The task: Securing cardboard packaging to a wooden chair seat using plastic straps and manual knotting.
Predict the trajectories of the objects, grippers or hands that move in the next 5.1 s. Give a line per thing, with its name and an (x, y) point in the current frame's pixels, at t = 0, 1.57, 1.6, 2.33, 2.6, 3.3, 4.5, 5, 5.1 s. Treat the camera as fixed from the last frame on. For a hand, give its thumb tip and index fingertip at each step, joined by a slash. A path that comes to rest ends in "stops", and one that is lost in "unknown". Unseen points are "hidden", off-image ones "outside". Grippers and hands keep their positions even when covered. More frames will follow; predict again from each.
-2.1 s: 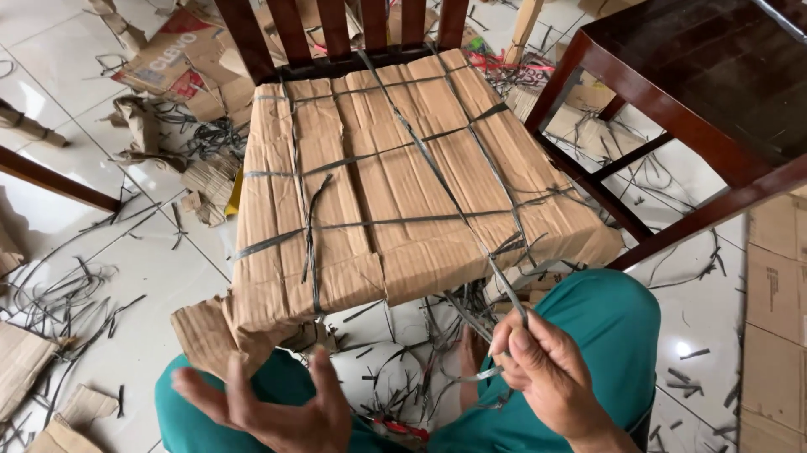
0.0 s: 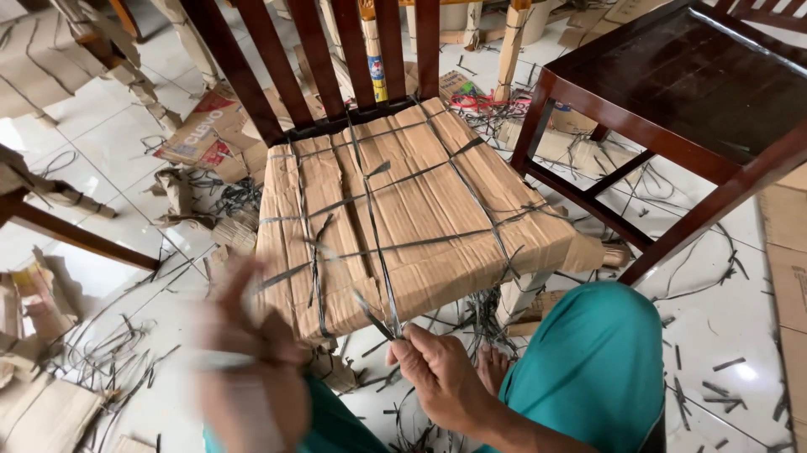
long dark gray plastic strap: (393, 321) (390, 329) (391, 331) (387, 312) (388, 312) (389, 309) (390, 305) stops
left hand: (263, 342)/(268, 337) (308, 365)/(299, 346) (325, 366)/(317, 342) unknown
right hand: (395, 346)/(401, 371) (388, 351)/(404, 377) (389, 351)/(402, 377) (388, 338)/(369, 336) (388, 335)/(375, 344) (389, 330)/(399, 355) (391, 322)/(394, 349) (393, 326)/(399, 348) (395, 330)/(386, 343)

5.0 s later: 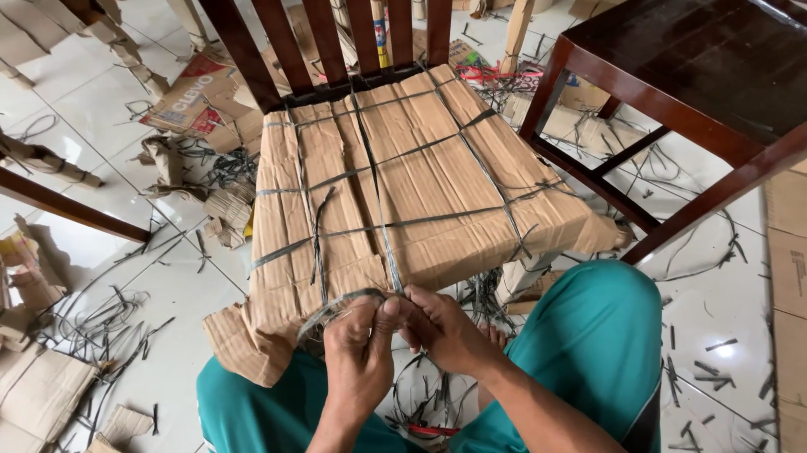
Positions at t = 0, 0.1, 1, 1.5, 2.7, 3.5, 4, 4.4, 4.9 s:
long dark gray plastic strap: (396, 282) (393, 282) (459, 242) (419, 281) (400, 290) (389, 284) (365, 273) (359, 237) (395, 210)
left hand: (394, 302)/(387, 338) (397, 299)/(384, 335) (390, 274)/(409, 303) (497, 404)/(493, 403) outside (384, 305)/(382, 333) (376, 284)/(381, 313) (373, 254)/(391, 261) (403, 229)/(388, 246)
right hand: (399, 307)/(405, 330) (401, 311)/(391, 325) (478, 270)/(449, 264) (424, 297)/(398, 298) (407, 300)/(405, 323) (396, 308)/(397, 328) (395, 302)/(402, 326) (421, 309)/(416, 309) (435, 302)/(440, 316)

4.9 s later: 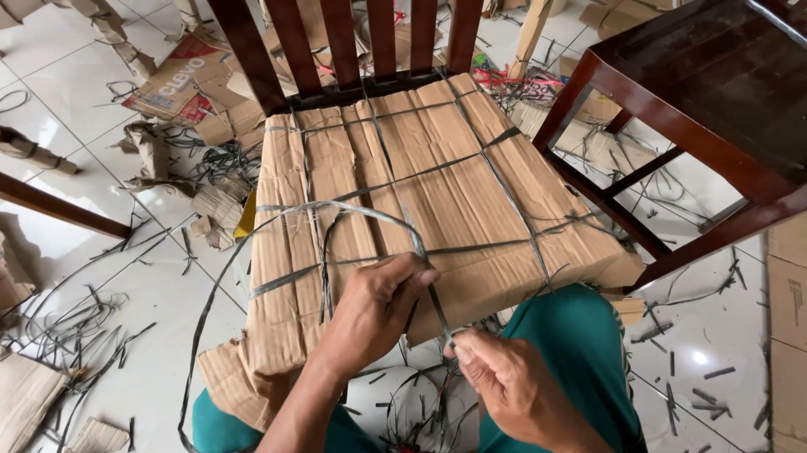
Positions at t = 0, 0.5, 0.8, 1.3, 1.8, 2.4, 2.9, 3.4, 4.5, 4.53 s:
long dark gray plastic strap: (417, 245) (454, 313) (483, 313) (432, 272) (404, 245) (426, 267) (419, 262) (434, 265) (442, 251) (442, 252)
left hand: (429, 274)/(411, 291) (457, 370)/(452, 398) (466, 370)/(473, 402) (448, 287)/(465, 309) (426, 256)/(443, 274) (446, 289)/(441, 293) (431, 280)/(411, 301) (442, 286)/(435, 300) (455, 284)/(453, 279) (455, 285)/(453, 279)
right hand: (458, 352)/(462, 365) (475, 341)/(457, 347) (499, 337)/(489, 348) (474, 346)/(457, 338) (449, 317)/(440, 309) (448, 322)/(448, 333) (478, 328)/(473, 341) (502, 307)/(507, 313) (382, 102)/(374, 87) (382, 102)/(374, 92)

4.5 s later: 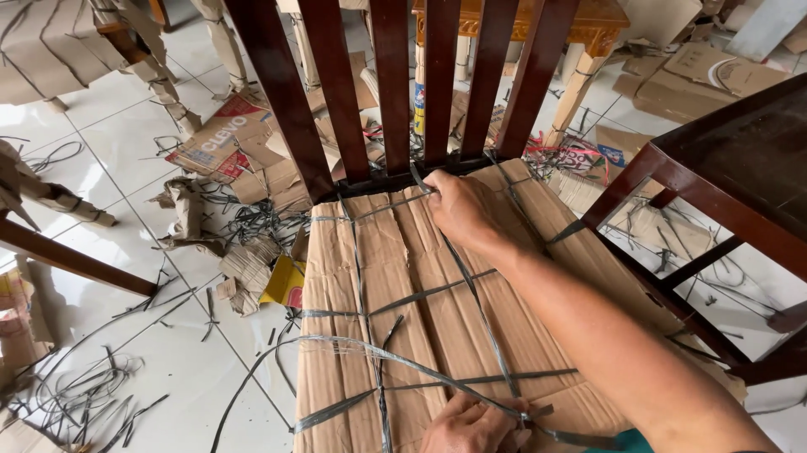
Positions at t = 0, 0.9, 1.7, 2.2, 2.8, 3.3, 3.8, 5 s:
long dark gray plastic strap: (504, 375) (486, 396) (474, 382) (467, 377) (471, 376) (466, 375) (459, 375) (489, 380)
left hand: (523, 422)/(520, 414) (518, 422)/(532, 409) (519, 419)/(526, 417) (517, 421)/(512, 433) (515, 420)/(502, 440) (516, 422)/(510, 436) (514, 417)/(509, 421) (508, 436)/(528, 421)
right hand: (436, 196)/(428, 185) (482, 298)/(474, 266) (466, 301)/(451, 286) (477, 315)/(468, 318) (464, 294)/(471, 286) (450, 253)/(450, 251) (458, 257)/(446, 259) outside

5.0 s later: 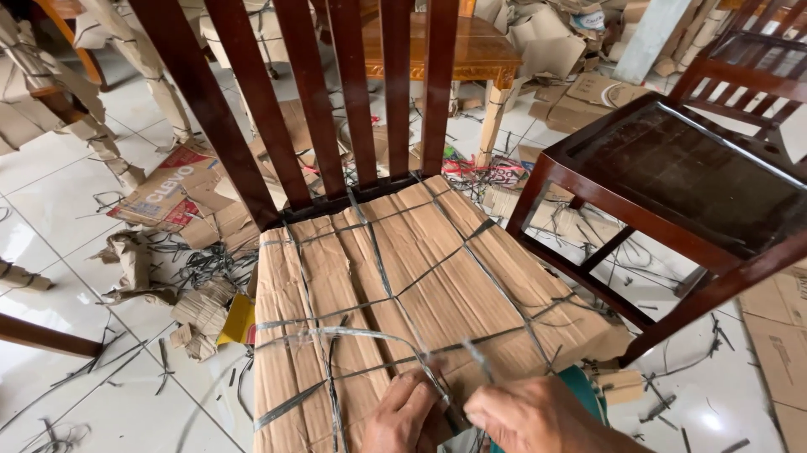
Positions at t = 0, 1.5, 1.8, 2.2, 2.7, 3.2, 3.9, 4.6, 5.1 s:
long dark gray plastic strap: (420, 352) (428, 371) (430, 362) (429, 370) (422, 377) (432, 380) (444, 424) (453, 439) (446, 428)
left hand: (438, 395)/(454, 380) (448, 408)/(454, 393) (447, 407)/(453, 390) (447, 409)/(454, 388) (448, 409)/(454, 396) (446, 430)/(461, 422) outside unknown
right hand: (477, 408)/(489, 426) (461, 393)/(456, 401) (461, 374)/(455, 377) (444, 364)/(451, 352) (442, 333)/(436, 329) (469, 394)/(474, 401) outside outside outside

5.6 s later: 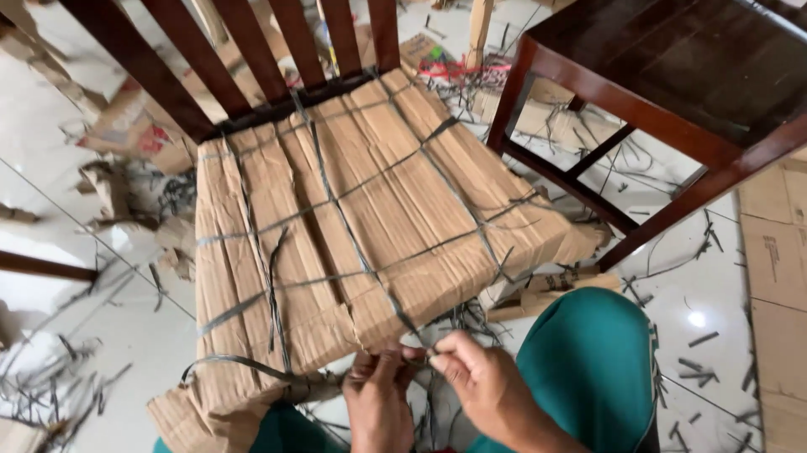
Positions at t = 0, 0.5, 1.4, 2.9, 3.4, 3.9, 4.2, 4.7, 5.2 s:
long dark gray plastic strap: (412, 330) (395, 340) (402, 340) (405, 325) stops
left hand: (394, 341)/(394, 355) (413, 379)/(417, 384) (414, 372)/(414, 370) (400, 368)/(411, 344) (415, 372)/(420, 341) (422, 357)/(421, 346) (417, 357)/(420, 345) (407, 355)/(417, 367) (411, 354)/(407, 383)
right hand: (434, 360)/(443, 363) (431, 379)/(406, 352) (415, 348)/(400, 350) (427, 343)/(416, 349) (432, 337)/(423, 346) (432, 342)/(427, 341) (418, 345)/(416, 340) (417, 339)/(413, 344) (424, 347)/(410, 332)

